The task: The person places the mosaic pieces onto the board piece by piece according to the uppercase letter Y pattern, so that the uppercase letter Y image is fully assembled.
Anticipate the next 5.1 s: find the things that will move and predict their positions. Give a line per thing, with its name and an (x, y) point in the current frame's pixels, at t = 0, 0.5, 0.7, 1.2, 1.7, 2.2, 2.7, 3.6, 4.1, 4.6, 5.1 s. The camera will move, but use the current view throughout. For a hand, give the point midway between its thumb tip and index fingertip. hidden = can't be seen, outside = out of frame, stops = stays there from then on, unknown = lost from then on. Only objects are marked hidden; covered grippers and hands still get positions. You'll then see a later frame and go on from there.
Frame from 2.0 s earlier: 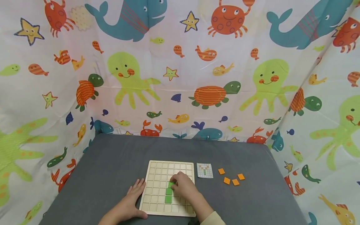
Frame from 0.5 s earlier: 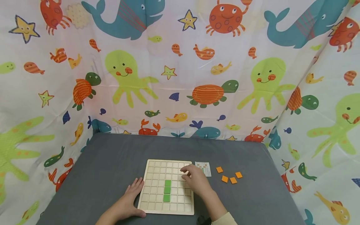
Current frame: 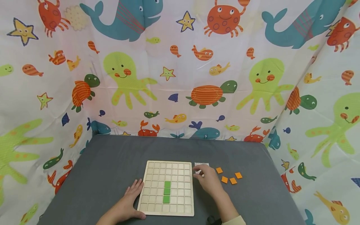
orange square tile: (238, 176) (238, 176) (238, 176) (238, 176) (238, 176) (238, 176) (238, 176) (240, 177) (238, 173) (231, 170) (221, 168)
right hand: (195, 171) (204, 171) (208, 170) (218, 172) (229, 172) (239, 173) (239, 175) (239, 177) (238, 173) (231, 170) (221, 168)

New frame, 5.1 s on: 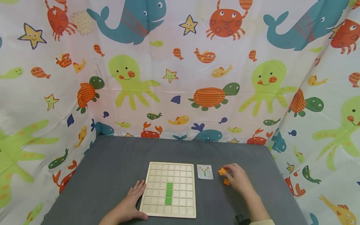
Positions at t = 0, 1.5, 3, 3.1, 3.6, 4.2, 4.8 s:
orange square tile: (223, 170) (197, 166) (178, 169) (177, 169) (171, 170) (162, 171) (158, 170)
right hand: (224, 170) (198, 166) (178, 169) (177, 169) (171, 170) (163, 171) (159, 170)

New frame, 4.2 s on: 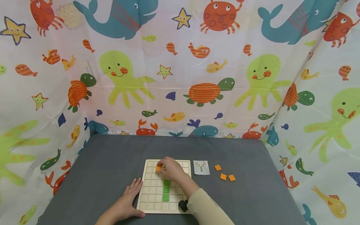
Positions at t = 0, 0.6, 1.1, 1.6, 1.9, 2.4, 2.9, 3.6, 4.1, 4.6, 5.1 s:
right hand: (159, 168) (156, 168) (156, 170) (156, 170) (156, 165) (161, 164) (171, 164) (189, 166) (201, 169) (213, 170) (227, 168)

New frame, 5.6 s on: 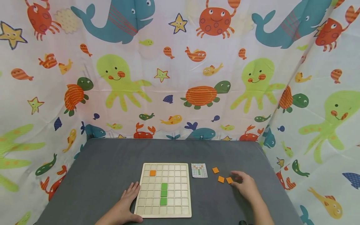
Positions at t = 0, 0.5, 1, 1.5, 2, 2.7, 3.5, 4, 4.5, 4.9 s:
orange square tile: (229, 180) (229, 180) (230, 182) (229, 177) (218, 170) (204, 169) (194, 171) (186, 171) (179, 170) (173, 171)
right hand: (232, 177) (230, 179) (229, 181) (228, 176) (218, 170) (204, 168) (193, 170) (186, 171) (179, 170) (173, 171)

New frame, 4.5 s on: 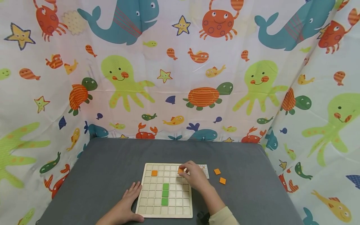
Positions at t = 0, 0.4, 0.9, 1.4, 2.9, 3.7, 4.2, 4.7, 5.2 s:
orange square tile: (181, 171) (175, 171) (169, 172) (163, 175) (160, 180) stops
right hand: (180, 171) (175, 171) (169, 172) (164, 174) (160, 180) (167, 175) (176, 174) (186, 174) (197, 175)

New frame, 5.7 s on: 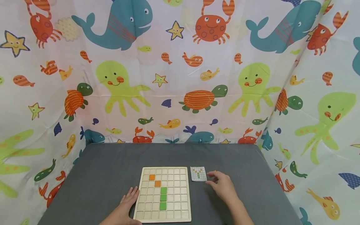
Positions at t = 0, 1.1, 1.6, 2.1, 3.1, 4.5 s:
orange square tile: hidden (220, 183) (219, 183) (218, 180) (203, 176) (179, 178)
right hand: (208, 177) (221, 183) (220, 183) (218, 179) (204, 175) (180, 178)

